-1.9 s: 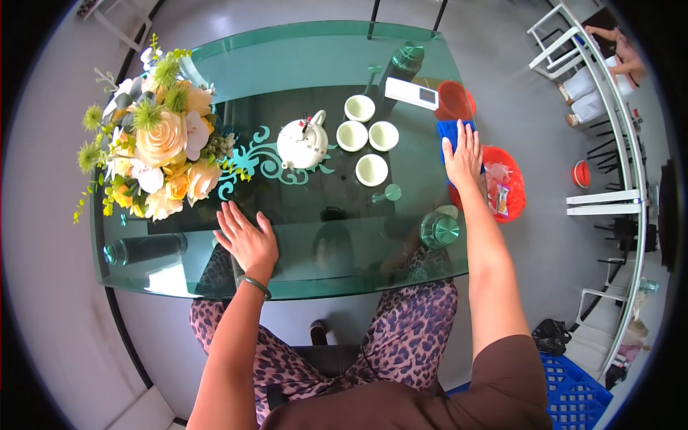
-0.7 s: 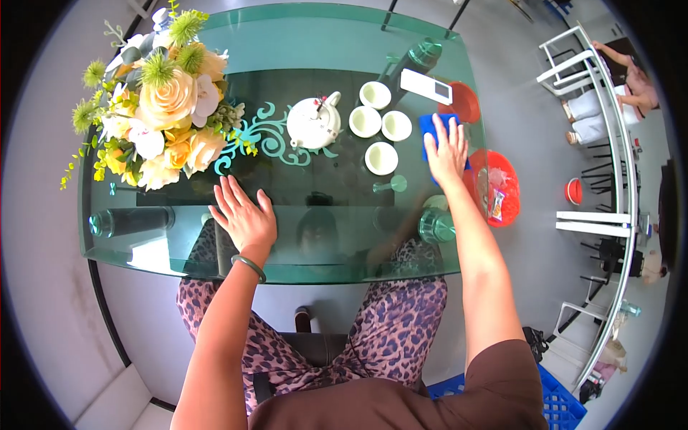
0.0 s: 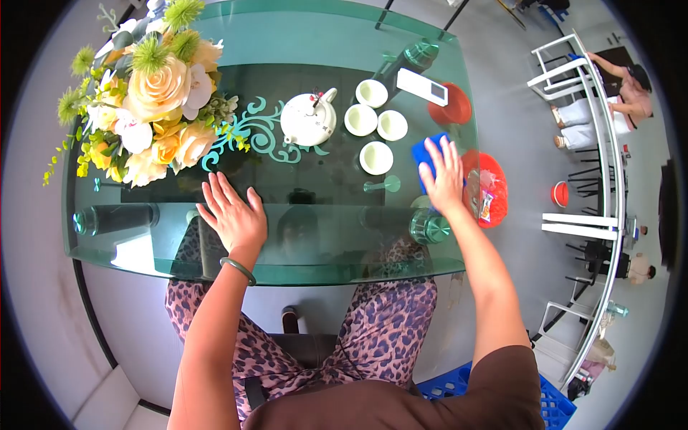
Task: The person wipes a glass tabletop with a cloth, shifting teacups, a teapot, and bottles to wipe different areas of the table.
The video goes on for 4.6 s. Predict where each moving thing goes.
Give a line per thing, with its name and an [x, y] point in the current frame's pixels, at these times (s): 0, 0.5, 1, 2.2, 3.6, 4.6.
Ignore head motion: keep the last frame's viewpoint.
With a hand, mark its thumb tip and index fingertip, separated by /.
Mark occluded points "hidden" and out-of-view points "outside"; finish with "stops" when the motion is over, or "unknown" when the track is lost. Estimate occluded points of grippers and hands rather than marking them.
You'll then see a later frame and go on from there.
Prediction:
blue cloth: [436, 161] [409, 210] [437, 162] [343, 254] [468, 148] [339, 206]
right hand: [422, 166]/[429, 142] [396, 222]/[401, 194] [422, 166]/[430, 143] [326, 270]/[328, 240] [458, 140]/[473, 126] [325, 221]/[327, 185]

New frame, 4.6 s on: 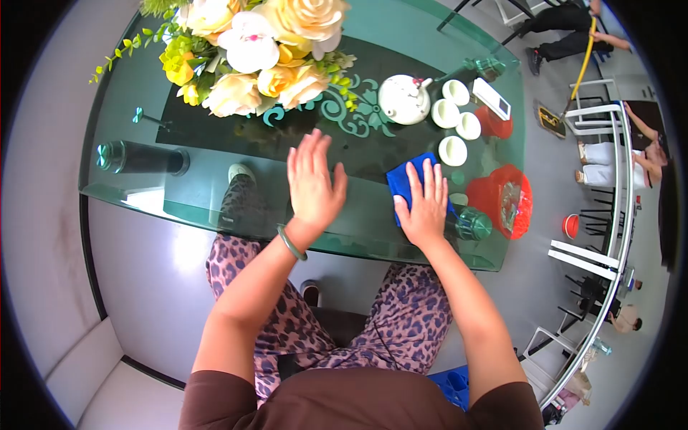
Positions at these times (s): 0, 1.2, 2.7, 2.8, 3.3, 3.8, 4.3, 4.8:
blue cloth: [417, 187] [255, 185] [246, 158] [296, 170] [442, 223] [421, 213] [339, 129] [312, 124]
left hand: [336, 167]/[325, 139] [363, 310]/[381, 296] [390, 281]/[403, 274] [380, 279]/[390, 274] [376, 277]/[379, 272] [377, 277]/[376, 273] [376, 277]/[381, 273] [370, 280]/[380, 276]
right hand: [399, 198]/[411, 165] [261, 215]/[248, 180] [236, 187]/[224, 149] [286, 200]/[278, 161] [430, 224]/[449, 201] [403, 219]/[421, 191] [317, 136]/[325, 100] [294, 104]/[308, 88]

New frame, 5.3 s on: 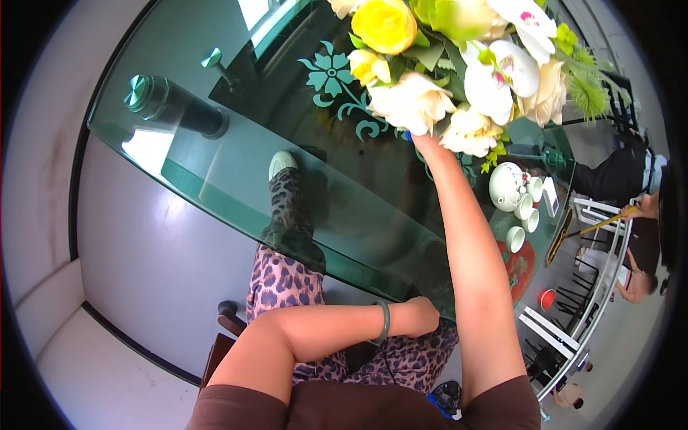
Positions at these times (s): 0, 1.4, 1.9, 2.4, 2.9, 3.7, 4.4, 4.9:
blue cloth: [410, 137] [383, 117] [291, 90] [303, 58] [233, 181] [284, 118] [481, 280] [482, 284]
left hand: [411, 326]/[415, 324] [411, 333]/[419, 326] [417, 330]/[425, 323] [419, 328]/[429, 322] [424, 328]/[437, 321] [422, 326]/[441, 318] [417, 327]/[423, 322] [496, 234]/[516, 205]
right hand: [399, 105]/[406, 88] [352, 114]/[371, 76] [263, 108]/[264, 64] [265, 67]/[277, 27] [221, 219]/[192, 180] [259, 144]/[253, 97] [461, 287]/[481, 265] [464, 288]/[484, 267]

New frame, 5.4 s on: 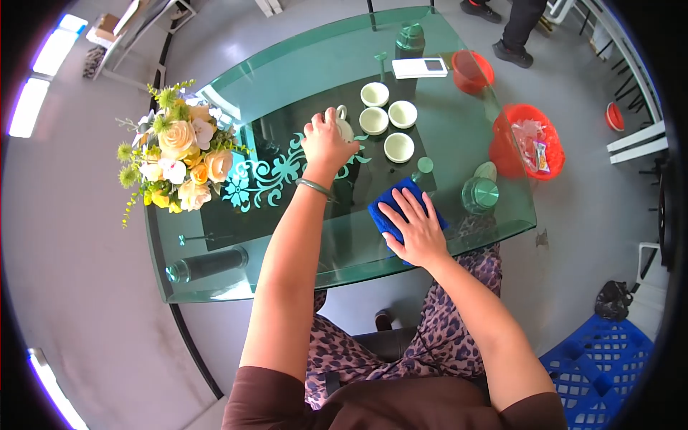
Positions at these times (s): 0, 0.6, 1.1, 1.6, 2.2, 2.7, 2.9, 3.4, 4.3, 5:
blue cloth: [405, 214] [407, 214] [405, 215] [365, 203] [300, 145] [307, 114] [289, 170] [272, 143] [325, 119] [466, 182]
white teapot: [337, 132] [240, 202] [236, 215] stops
left hand: [353, 146]/[330, 112] [261, 207]/[229, 189] [278, 212]/[259, 183] [293, 210]/[278, 189] [293, 209]/[277, 189] [292, 209]/[277, 189] [292, 209]/[274, 189] [292, 209]/[278, 199] [291, 210]/[287, 209] [291, 208]/[287, 209]
right hand: [389, 234]/[383, 205] [389, 235]/[383, 204] [388, 235]/[382, 204] [353, 228]/[340, 196] [287, 161]/[280, 137] [284, 124]/[286, 102] [281, 186]/[266, 169] [260, 165]/[252, 145] [306, 126]/[309, 101] [450, 185]/[457, 158]

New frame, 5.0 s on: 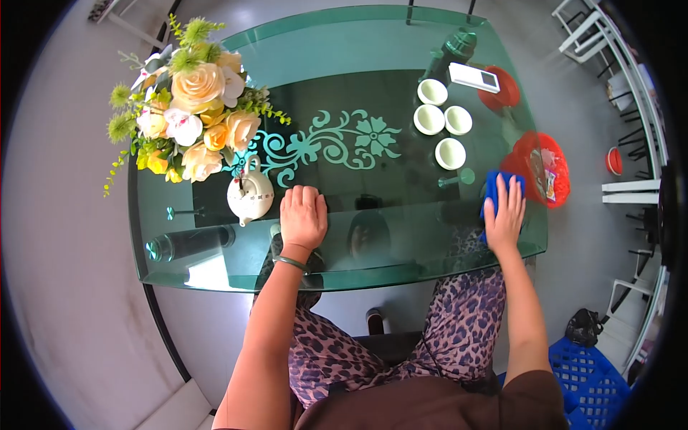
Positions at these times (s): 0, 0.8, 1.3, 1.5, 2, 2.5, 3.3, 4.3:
blue cloth: [503, 201] [500, 183] [502, 183] [503, 182] [504, 182] [503, 181] [496, 178] [439, 205]
white teacup: [450, 154] [450, 154] [450, 154] [450, 154] [381, 146] [301, 138] stops
left hand: [321, 197]/[316, 197] [321, 197]/[315, 197] [411, 188]/[400, 156] [455, 175]/[438, 136] [397, 156]/[377, 130] [318, 143]/[283, 124] [364, 196]/[348, 174] unknown
right hand: [487, 201]/[499, 177] [484, 181]/[496, 157] [486, 181]/[499, 158] unknown

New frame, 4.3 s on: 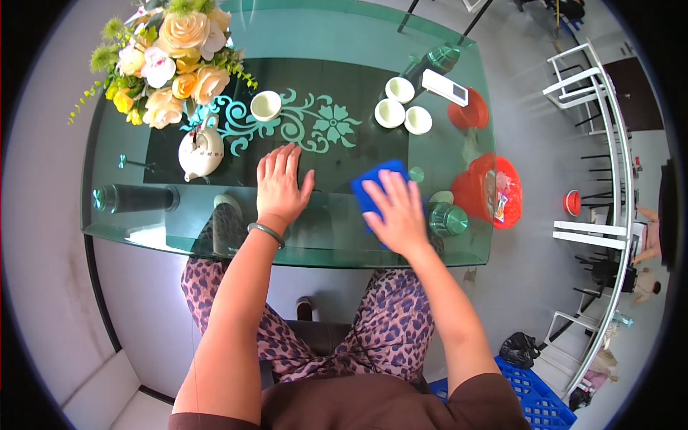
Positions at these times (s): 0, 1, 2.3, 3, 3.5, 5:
blue cloth: [384, 195] [474, 233] [416, 217] [243, 186] [314, 161] [313, 216]
right hand: [372, 213]/[375, 183] [456, 232]/[473, 217] [402, 218]/[412, 190] [225, 200]/[229, 162] [294, 166]/[313, 134] [301, 240]/[298, 203]

